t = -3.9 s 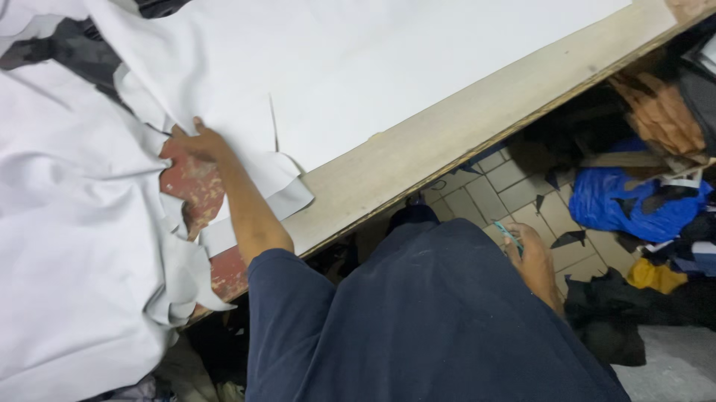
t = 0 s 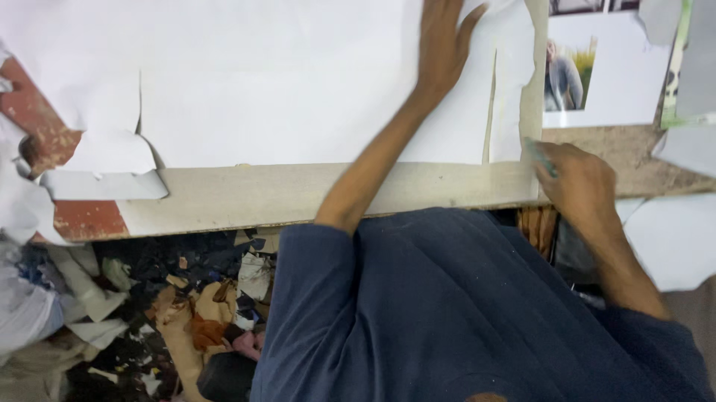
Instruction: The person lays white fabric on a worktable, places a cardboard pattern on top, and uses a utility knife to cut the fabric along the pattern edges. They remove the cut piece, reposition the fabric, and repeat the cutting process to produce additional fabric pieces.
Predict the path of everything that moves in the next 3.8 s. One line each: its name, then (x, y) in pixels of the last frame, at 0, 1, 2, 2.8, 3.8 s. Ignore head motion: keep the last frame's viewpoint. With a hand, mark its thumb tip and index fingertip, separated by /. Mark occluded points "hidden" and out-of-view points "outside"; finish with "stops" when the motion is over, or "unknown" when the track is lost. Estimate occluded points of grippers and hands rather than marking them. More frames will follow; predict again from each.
teal utility knife: (540, 159) (599, 92) stops
yellow chalk block: hidden (542, 159) (459, 65) (405, 65) (271, 62)
right hand: (544, 163)/(544, 143) (543, 174)/(552, 152) (472, 71)/(474, 59) (421, 69)/(419, 59) (285, 68)/(282, 58)

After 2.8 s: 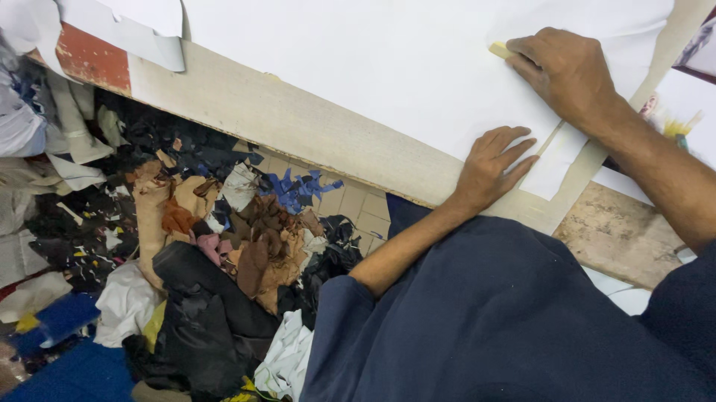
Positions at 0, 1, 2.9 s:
yellow chalk block: (500, 50) outside outside
left hand: (533, 161)/(532, 141) (479, 166)/(488, 152) (371, 121)/(362, 117)
right hand: (514, 63)/(519, 50) outside outside

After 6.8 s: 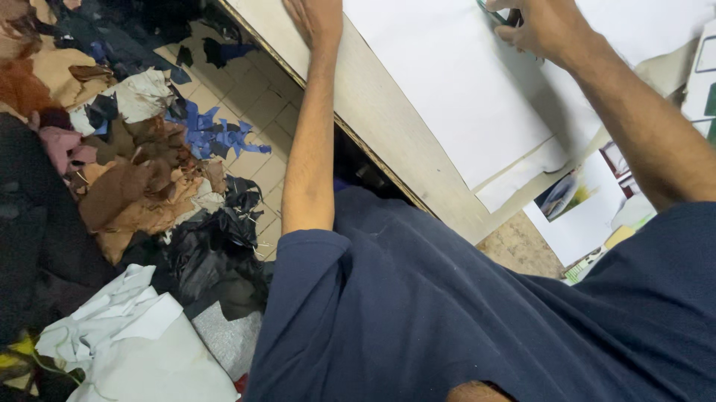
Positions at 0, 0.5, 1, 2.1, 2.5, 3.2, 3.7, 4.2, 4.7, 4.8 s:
long tapered white fabric piece: hidden hidden hidden (419, 68) (422, 53) (399, 76) (394, 88) (387, 90) (388, 91) (392, 87)
teal utility knife: (492, 13) (528, 72) (564, 141) (583, 210) stops
right hand: (500, 30)/(496, 5) (534, 92)/(526, 64) (570, 157)/(565, 135) (525, 193)/(534, 181) (490, 169)/(510, 173) (473, 203)/(512, 205) (295, 13)/outside (334, 101)/(376, 63) (478, 235)/(506, 237) (481, 241)/(506, 242)

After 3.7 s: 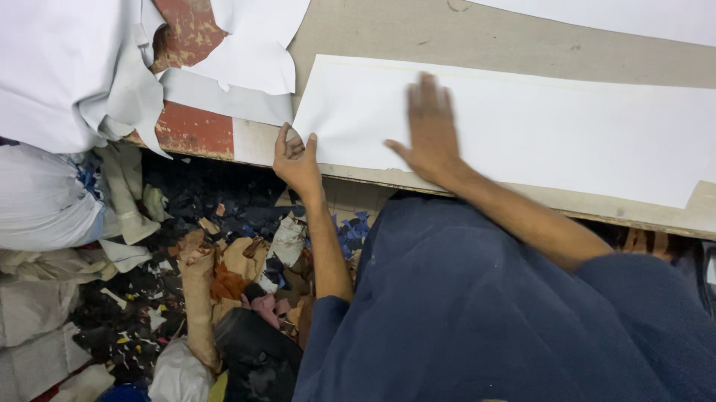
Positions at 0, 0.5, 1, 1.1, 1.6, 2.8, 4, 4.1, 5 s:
large white fabric sheet: (582, 13) (582, 13) (582, 13) (582, 13) (582, 13) (582, 13) outside outside (489, 42)
long tapered white fabric piece: (498, 128) (487, 130) (489, 131) (495, 128) (535, 121) hidden hidden hidden hidden
left hand: (314, 137)/(286, 123) (312, 141)/(291, 127) (320, 131)/(306, 123) (336, 128)/(323, 118) (447, 133)/(422, 119) outside (335, 81)/(307, 61) (320, 83)/(289, 61) (235, 221)/(243, 202)
right hand: (385, 143)/(414, 85) (456, 180)/(471, 125) outside outside outside outside outside outside unknown

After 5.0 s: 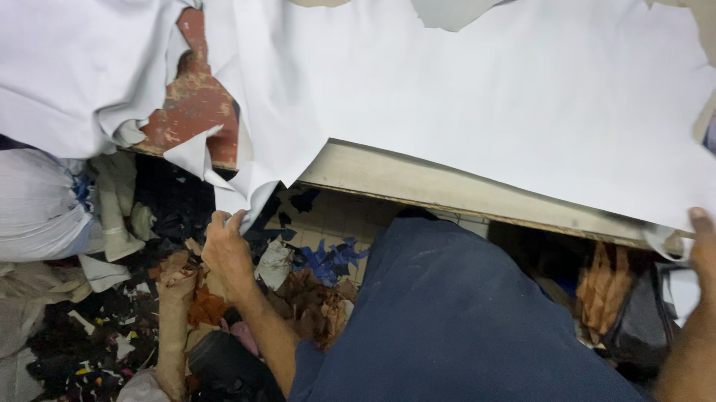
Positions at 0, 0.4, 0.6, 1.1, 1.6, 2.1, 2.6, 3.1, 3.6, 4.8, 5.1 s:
large white fabric sheet: (459, 84) (452, 94) (465, 94) (456, 91) (462, 82) (431, 61) (400, 72) (393, 73) (447, 76) (434, 105) (427, 100)
left hand: (234, 224)/(243, 208) (314, 221)/(305, 196) (399, 140)/(373, 106) (660, 272)/(696, 217) (304, 98)/(274, 79) (227, 63)/(181, 62) (176, 83)/(164, 83) (170, 92)/(168, 98) (175, 95)/(173, 100) (167, 103)/(155, 104) (170, 106)/(158, 110)

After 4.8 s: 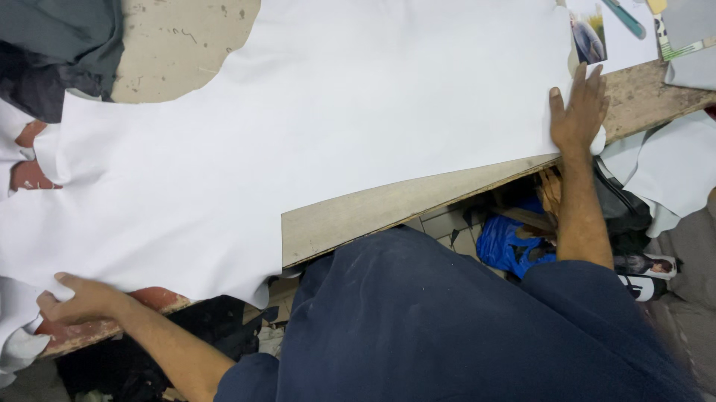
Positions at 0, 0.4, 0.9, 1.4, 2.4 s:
left hand: (48, 277)/(32, 288) (54, 278)/(41, 292) (53, 274)/(42, 287) (57, 275)/(51, 283) (56, 280)/(44, 293)
right hand: (548, 87)/(584, 59) (576, 94)/(596, 82) (581, 99)/(592, 87) (584, 96)/(595, 85) (581, 103)/(591, 93)

